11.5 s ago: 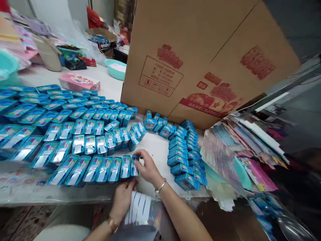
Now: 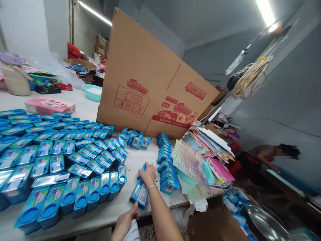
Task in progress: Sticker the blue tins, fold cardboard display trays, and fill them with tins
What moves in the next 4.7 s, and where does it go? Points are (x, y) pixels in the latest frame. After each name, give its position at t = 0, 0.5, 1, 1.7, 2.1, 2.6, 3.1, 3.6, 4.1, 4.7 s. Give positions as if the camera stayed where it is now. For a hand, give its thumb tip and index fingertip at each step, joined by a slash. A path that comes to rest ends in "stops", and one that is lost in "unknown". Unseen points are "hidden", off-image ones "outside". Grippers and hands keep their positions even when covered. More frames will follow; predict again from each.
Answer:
holographic sticker sheet: (133, 232) outside outside (106, 240) (111, 228) (106, 234) (104, 233) outside outside outside
blue tin: (105, 184) (105, 184) (105, 184) (105, 184) (105, 184) (104, 185) (101, 190) (104, 190) stops
blue tin: (122, 175) (122, 175) (122, 175) (122, 175) (122, 177) (122, 180) (122, 183) (123, 186) stops
pair of blue tins: (141, 189) (134, 199) (134, 191) (134, 180) (134, 183) (136, 188) (135, 187) stops
left hand: (139, 197)/(138, 214) (137, 205)/(127, 223) unknown
right hand: (141, 170)/(145, 163) (137, 177)/(143, 169) unknown

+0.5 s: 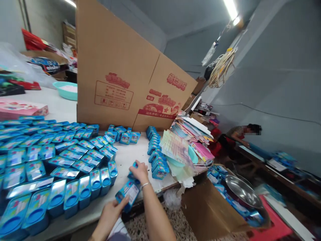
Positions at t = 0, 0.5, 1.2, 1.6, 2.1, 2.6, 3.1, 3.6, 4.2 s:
holographic sticker sheet: (119, 231) (113, 230) (103, 229) (107, 219) (103, 224) (101, 224) outside outside outside
blue tin: (14, 216) (14, 216) (14, 216) (14, 216) (9, 218) (7, 220) stops
blue tin: (71, 195) (71, 195) (71, 195) (71, 195) (66, 194) stops
blue tin: (95, 181) (95, 181) (95, 181) (95, 181) (94, 182) (91, 186) (96, 186) stops
blue tin: (113, 170) (113, 170) (113, 170) (113, 172) (113, 174) (114, 177) (115, 180) stops
pair of blue tins: (128, 190) (128, 183) (127, 173) (127, 175) (128, 180) (127, 178) stops

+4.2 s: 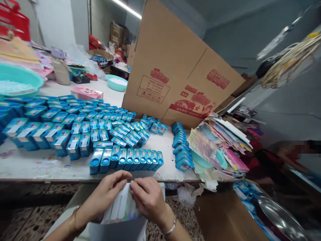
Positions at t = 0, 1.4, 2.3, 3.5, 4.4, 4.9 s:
holographic sticker sheet: (123, 208) (108, 192) (103, 206) (95, 199) (97, 194) (98, 209)
holographic sticker strip: hidden hidden hidden (91, 167) (95, 163) (96, 162)
left hand: (127, 179)/(131, 178) (105, 168)/(108, 178) (106, 186)/(110, 179) (95, 177)/(101, 177) (95, 168)/(96, 181) (111, 185)/(114, 194)
right hand: (134, 193)/(130, 184) (106, 155)/(104, 155) (112, 182)/(108, 179) (94, 157)/(94, 159) (97, 153)/(95, 151) (119, 185)/(115, 183)

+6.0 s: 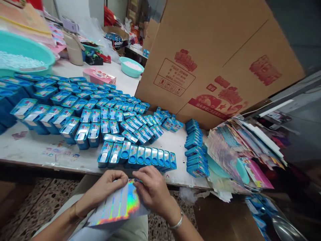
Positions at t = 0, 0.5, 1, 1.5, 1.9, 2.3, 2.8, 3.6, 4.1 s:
holographic sticker sheet: (119, 206) (119, 207) (130, 213) (131, 189) (132, 188) (125, 202) (130, 207) (143, 211) (145, 196)
holographic sticker strip: hidden hidden (134, 173) (132, 158) stops
holographic sticker strip: hidden hidden hidden hidden hidden hidden hidden (146, 176) (140, 159)
left hand: (130, 178)/(124, 187) (132, 179)/(127, 190) (135, 195)/(138, 176) (134, 165)/(130, 177) (132, 163)/(132, 173) (136, 182)/(131, 194) (144, 182)/(135, 193) (146, 197)/(147, 181) (141, 166)/(141, 179)
right hand: (137, 182)/(133, 173) (140, 188)/(134, 184) (139, 161)/(138, 164) (135, 150)/(134, 152) (134, 148)/(133, 145) (141, 178)/(138, 173) (151, 189)/(146, 180) (150, 162)/(149, 166) (141, 153)/(141, 153)

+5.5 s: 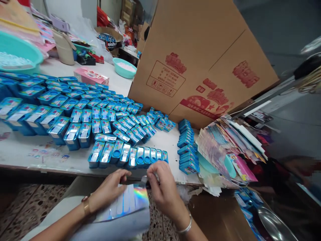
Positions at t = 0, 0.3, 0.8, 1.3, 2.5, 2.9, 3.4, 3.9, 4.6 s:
holographic sticker sheet: (125, 204) (117, 207) (123, 190) (122, 188) (143, 209) (141, 212) (150, 192) (145, 191) (148, 211)
holographic sticker strip: (144, 181) (118, 164) (116, 154) (115, 150) stops
holographic sticker strip: hidden hidden hidden hidden hidden (148, 173) (142, 159) (141, 157) (144, 159)
left hand: (126, 186)/(132, 180) (117, 187)/(123, 175) (116, 162)/(119, 173) (117, 159)/(119, 172) (154, 183)/(149, 193) (149, 193)/(149, 175) (145, 164)/(145, 175) (143, 166)/(143, 175) (160, 185)/(151, 193)
right hand: (150, 173)/(147, 179) (122, 151)/(121, 154) (119, 145)/(118, 146) (115, 145)/(115, 136) (163, 192)/(158, 192) (154, 160)/(152, 164) (143, 151)/(142, 152) (142, 149)/(139, 145) (167, 197)/(162, 194)

